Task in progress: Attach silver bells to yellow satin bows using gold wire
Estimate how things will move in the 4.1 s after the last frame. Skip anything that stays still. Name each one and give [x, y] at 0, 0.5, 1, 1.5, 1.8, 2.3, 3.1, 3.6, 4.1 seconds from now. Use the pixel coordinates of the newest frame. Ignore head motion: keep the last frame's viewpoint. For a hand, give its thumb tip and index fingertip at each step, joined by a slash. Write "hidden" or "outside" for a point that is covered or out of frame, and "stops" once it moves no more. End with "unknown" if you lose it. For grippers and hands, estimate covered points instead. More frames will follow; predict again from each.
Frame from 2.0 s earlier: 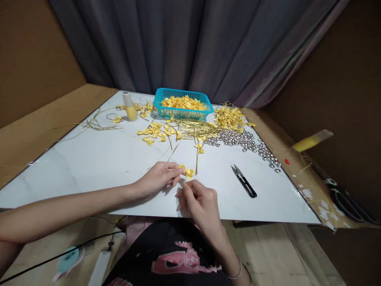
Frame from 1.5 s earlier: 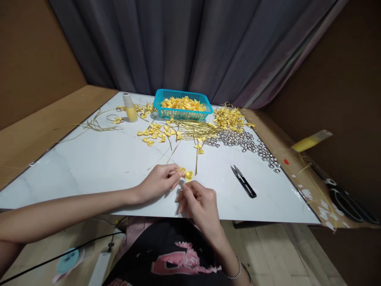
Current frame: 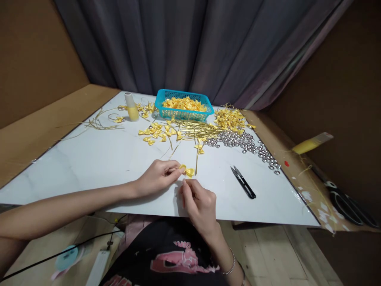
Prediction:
yellow satin bow: [186, 171] [186, 173] [188, 175] [196, 146] [191, 143] [191, 145] [191, 146] [186, 142] [190, 148]
thin gold wire thread: hidden hidden hidden [199, 177] [201, 190] stops
left hand: [184, 170]/[176, 180] [183, 173]/[178, 182] [183, 177]/[181, 184] [194, 149]/[191, 162] [192, 144]/[188, 155] [193, 144]/[185, 159] [191, 145]/[183, 157] [185, 143]/[186, 146] [189, 147]/[185, 158]
right hand: [186, 184]/[181, 192] [185, 182]/[179, 193] [187, 182]/[181, 194] [194, 153]/[191, 163] [189, 149]/[188, 156] [188, 153]/[187, 161] [188, 153]/[188, 163] [191, 153]/[191, 164] [191, 156]/[191, 165]

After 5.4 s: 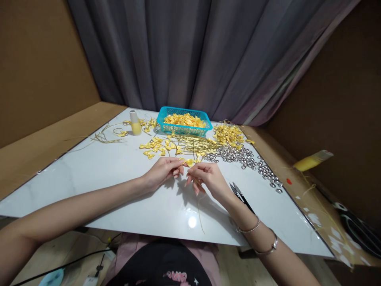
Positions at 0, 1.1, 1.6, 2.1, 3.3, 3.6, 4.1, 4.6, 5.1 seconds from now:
left hand: [188, 161]/[188, 169] [186, 162]/[180, 177] [185, 162]/[179, 175] [185, 162]/[178, 176] [188, 160]/[178, 176] [187, 161]/[178, 176] [187, 162]/[185, 173] [186, 162]/[178, 178] [185, 168]/[180, 180]

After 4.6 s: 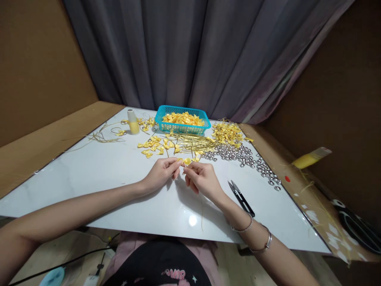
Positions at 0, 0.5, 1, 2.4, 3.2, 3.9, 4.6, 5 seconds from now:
yellow satin bow: [185, 161] [185, 161] [186, 160] [187, 162] [186, 162] [186, 164] [184, 164] [191, 173]
thin gold wire thread: [202, 205] [202, 207] [201, 205] [201, 205] [200, 206] [201, 207] [201, 207] [199, 195]
left hand: [184, 161]/[176, 177] [183, 166]/[177, 179] [185, 159]/[178, 171] [183, 161]/[180, 171] [183, 165]/[181, 174] [182, 168]/[186, 174] [179, 166]/[186, 168] [187, 172]/[186, 180]
right hand: [185, 169]/[187, 180] [185, 167]/[185, 180] [185, 166]/[186, 178] [186, 169]/[188, 178] [187, 169]/[187, 182] [186, 168]/[186, 180] [187, 168]/[186, 177] [190, 158]/[199, 170]

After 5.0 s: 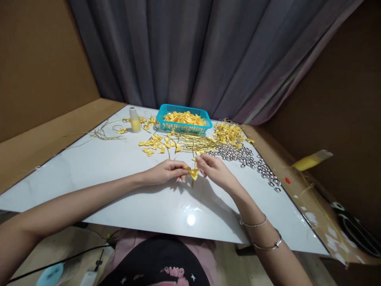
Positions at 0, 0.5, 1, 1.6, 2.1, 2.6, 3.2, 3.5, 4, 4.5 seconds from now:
yellow satin bow: [192, 172] [189, 166] [188, 171] [189, 176] [189, 177] [189, 175] [189, 178] [191, 175] [189, 184] [191, 198]
thin gold wire thread: [199, 195] hidden hidden hidden hidden hidden hidden hidden hidden [203, 167]
left hand: [188, 171]/[187, 179] [191, 168]/[191, 168] [188, 170]/[190, 176] [189, 174]/[187, 181] [189, 172]/[190, 177] [191, 172]/[192, 176] [191, 173]/[189, 180] [193, 170]/[190, 179] [192, 180]/[196, 183] [194, 200]/[191, 203]
right hand: [191, 157]/[200, 170] [187, 158]/[197, 171] [185, 160]/[195, 173] [185, 160]/[200, 172] [183, 163]/[190, 178] [185, 163]/[196, 173] [186, 161]/[197, 172] [184, 160]/[191, 177] [185, 169]/[191, 185] [212, 143]/[219, 162]

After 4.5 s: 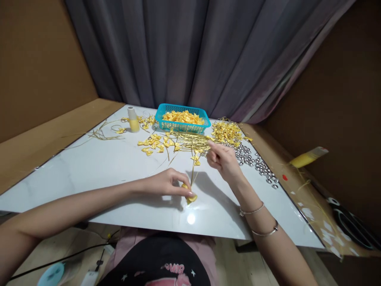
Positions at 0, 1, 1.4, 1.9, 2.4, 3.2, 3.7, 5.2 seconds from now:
yellow satin bow: [190, 195] [188, 183] [189, 184] [188, 167] [188, 181] stops
thin gold wire thread: [201, 165] [209, 162] [203, 172] [203, 169] [203, 165] [211, 171] [203, 176] [202, 175]
left hand: [193, 198]/[190, 201] [190, 184]/[186, 186] [192, 185]/[188, 189] [188, 167]/[188, 168] [190, 182]/[189, 185] stops
right hand: [210, 141]/[217, 160] [230, 131]/[225, 142] [208, 158]/[205, 154] [194, 156]/[184, 183] [215, 142]/[214, 142] [208, 159]/[212, 163] [214, 160]/[213, 157] [206, 157]/[208, 160]

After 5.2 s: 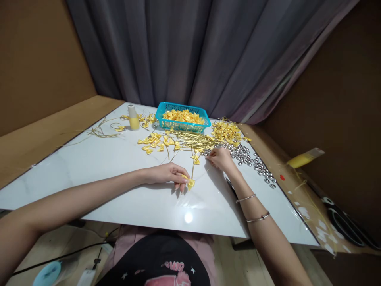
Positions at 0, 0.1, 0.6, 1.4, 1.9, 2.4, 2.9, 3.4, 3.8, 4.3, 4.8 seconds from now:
yellow satin bow: [189, 182] [189, 182] [189, 182] [189, 181] [190, 178] [191, 176] [191, 175] [190, 171] [188, 172] [196, 176] [198, 179]
thin gold wire thread: [202, 174] [203, 174] [202, 173] [205, 166] [206, 164] [217, 181] [213, 184] [188, 179] [189, 167] [200, 169] [207, 170]
small silver bell: [207, 157] [208, 157] [207, 155] [217, 150] [235, 158] [206, 178] [194, 182] [187, 191] [186, 190] stops
left hand: [190, 182]/[189, 186] [191, 183]/[189, 186] [191, 182]/[189, 186] [190, 182]/[189, 186] [192, 179]/[194, 182] [192, 175]/[193, 180] [191, 174]/[194, 180] [194, 169]/[194, 177] [195, 168]/[191, 180] [197, 173]/[195, 186] [198, 177]/[198, 188]
right hand: [207, 157]/[209, 160] [207, 157]/[207, 155] [207, 160]/[205, 160] [215, 143]/[221, 143] [243, 152]/[250, 152] [264, 186]/[264, 190] [239, 184]/[239, 184] [190, 157]/[192, 167] [188, 154]/[189, 163] [197, 155]/[198, 167] [212, 147]/[212, 161]

